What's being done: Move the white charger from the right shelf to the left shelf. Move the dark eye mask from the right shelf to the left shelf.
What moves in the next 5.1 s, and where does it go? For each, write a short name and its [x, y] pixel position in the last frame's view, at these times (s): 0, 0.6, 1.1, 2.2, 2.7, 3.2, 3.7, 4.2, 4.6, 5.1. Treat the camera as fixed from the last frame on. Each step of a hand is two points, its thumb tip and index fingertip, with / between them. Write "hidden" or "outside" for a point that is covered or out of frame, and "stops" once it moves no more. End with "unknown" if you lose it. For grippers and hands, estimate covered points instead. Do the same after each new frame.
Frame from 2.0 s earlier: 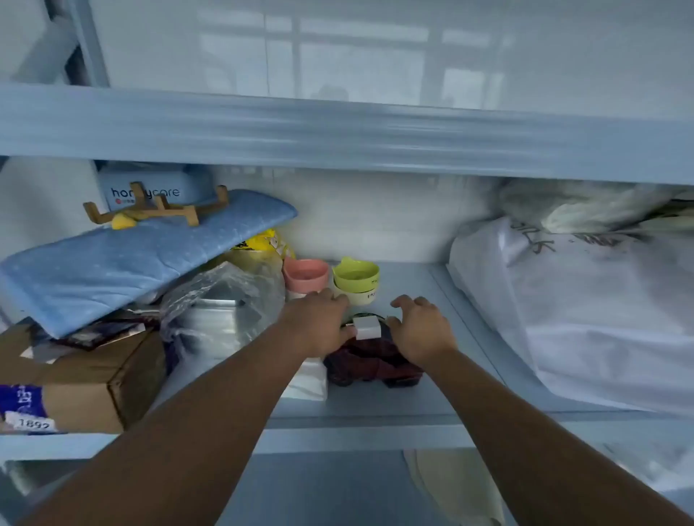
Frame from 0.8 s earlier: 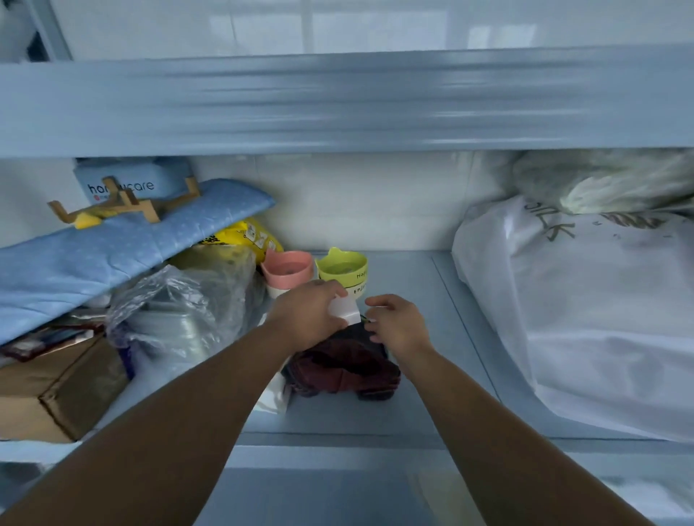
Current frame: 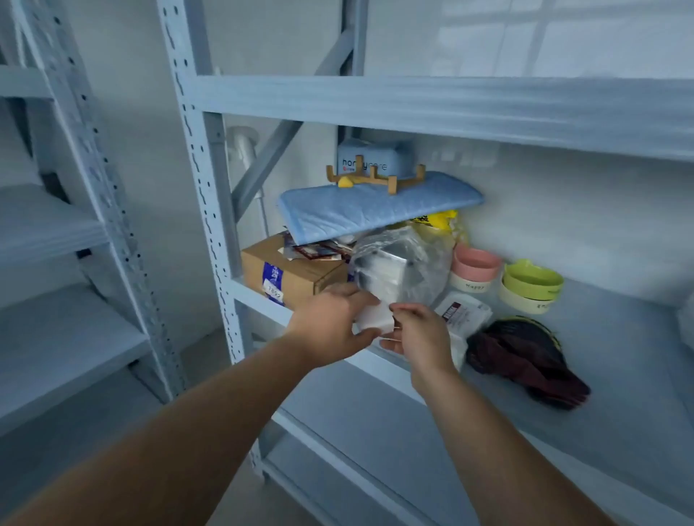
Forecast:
white charger: [375, 319] outside outside outside outside outside stops
left hand: [379, 328]/[375, 299] outside outside outside outside outside outside [67, 281]/[81, 275] [266, 311]/[276, 302] [415, 309]/[427, 299]
right hand: [396, 315]/[388, 311] [30, 334]/[19, 337] outside outside outside outside outside [90, 296]/[110, 285] [285, 327]/[301, 318] [439, 333]/[454, 329]

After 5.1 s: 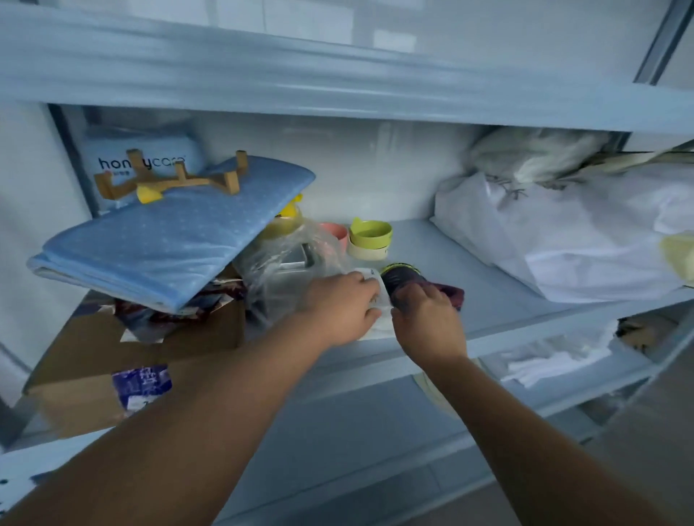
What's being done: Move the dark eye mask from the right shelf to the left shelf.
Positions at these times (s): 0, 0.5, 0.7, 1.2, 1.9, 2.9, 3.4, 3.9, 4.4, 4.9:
dark red and black eye mask: [414, 282] [414, 282] [414, 282] [426, 291] [441, 286] [467, 266] [449, 337] hidden hidden hidden
left hand: [379, 306]/[374, 290] [433, 293]/[425, 276] [451, 298]/[433, 278] [439, 305]/[429, 279] [439, 276]/[446, 270] [464, 254]/[465, 245] [424, 326]/[421, 303] unknown
right hand: [400, 313]/[403, 302] [455, 282]/[456, 275] [461, 279]/[460, 272] [462, 278]/[455, 273] [465, 281]/[456, 284] [488, 250]/[476, 259] [443, 295]/[437, 315] outside unknown

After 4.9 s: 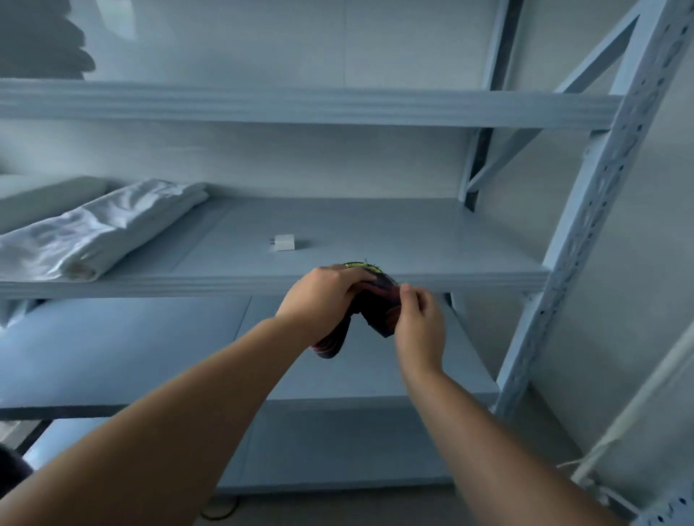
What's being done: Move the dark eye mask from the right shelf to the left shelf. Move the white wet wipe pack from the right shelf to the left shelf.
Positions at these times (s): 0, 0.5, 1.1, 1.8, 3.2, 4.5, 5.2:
dark red and black eye mask: [370, 296] [354, 232] [326, 205] [324, 215] [326, 230] stops
left hand: [353, 286]/[376, 277] [342, 229]/[361, 222] [326, 205]/[340, 196] [330, 221]/[336, 219] [513, 337]/[527, 312] unknown
right hand: [407, 284]/[396, 297] [382, 230]/[375, 235] [358, 209]/[353, 217] [348, 221]/[346, 226] [534, 345]/[558, 338] unknown

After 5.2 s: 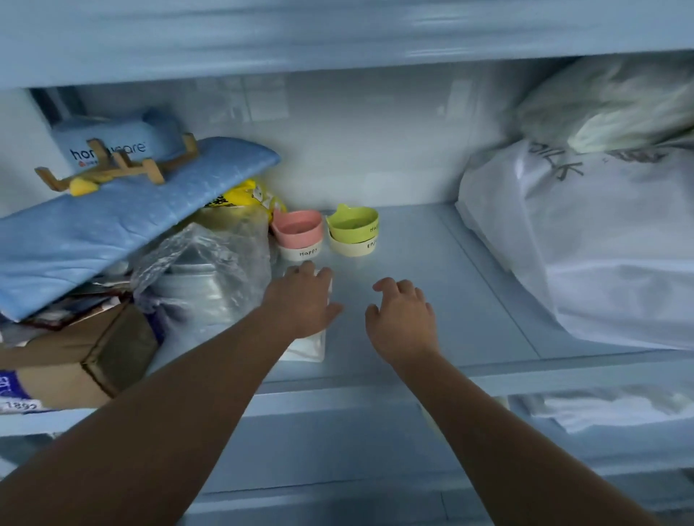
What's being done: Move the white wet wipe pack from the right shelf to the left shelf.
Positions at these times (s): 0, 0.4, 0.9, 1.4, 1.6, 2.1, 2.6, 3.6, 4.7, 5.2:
white wet wipe pack: [308, 334] [308, 334] [309, 316] [306, 313] [318, 312] [343, 303] [342, 330] outside hidden hidden
left hand: [343, 305]/[327, 274] [336, 310]/[323, 274] [326, 317]/[322, 274] [319, 316]/[324, 274] [330, 315]/[334, 273] [349, 304]/[358, 254] [349, 338]/[353, 276] outside unknown
right hand: [376, 307]/[378, 287] [375, 299]/[376, 279] [359, 300]/[362, 279] [364, 305]/[369, 284] [365, 307]/[369, 285] [392, 288]/[383, 276] [372, 293]/[357, 294] outside unknown

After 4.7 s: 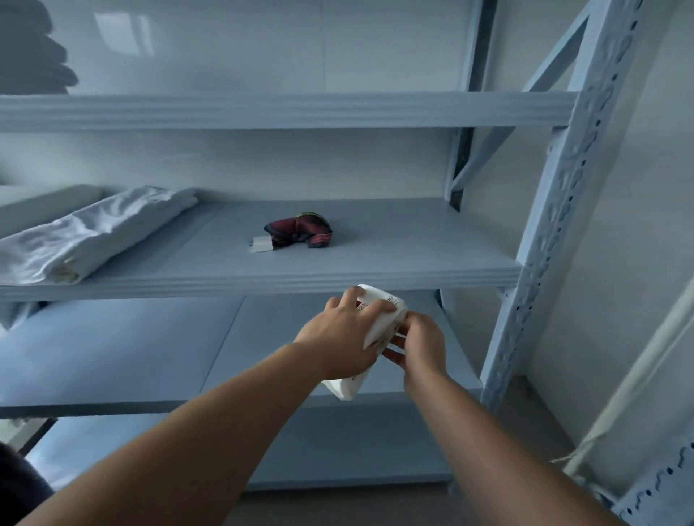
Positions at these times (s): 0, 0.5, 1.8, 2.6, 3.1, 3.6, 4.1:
white wet wipe pack: [369, 338] [353, 276] [350, 240] [347, 237] [341, 231] [341, 231] hidden
left hand: [381, 343]/[392, 301] [363, 273]/[371, 238] [360, 226]/[361, 208] [364, 219]/[357, 206] [373, 225]/[369, 221] [435, 261]/[430, 255] [662, 402]/[644, 375]
right hand: [401, 324]/[388, 317] [382, 256]/[372, 248] [379, 217]/[372, 211] [385, 222]/[377, 216] [395, 236]/[395, 230] [450, 269]/[457, 261] outside

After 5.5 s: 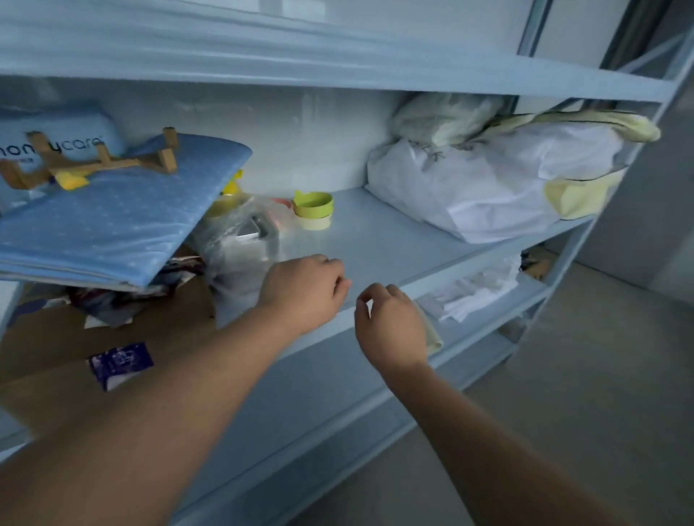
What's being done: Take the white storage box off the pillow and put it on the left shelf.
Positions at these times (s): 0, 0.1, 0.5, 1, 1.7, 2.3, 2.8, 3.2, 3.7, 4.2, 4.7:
left hand: [345, 276]/[333, 280] [387, 281]/[374, 285] [597, 374]/[562, 356] outside unknown
right hand: [364, 301]/[364, 303] [405, 306]/[404, 310] [651, 401]/[639, 391] outside unknown

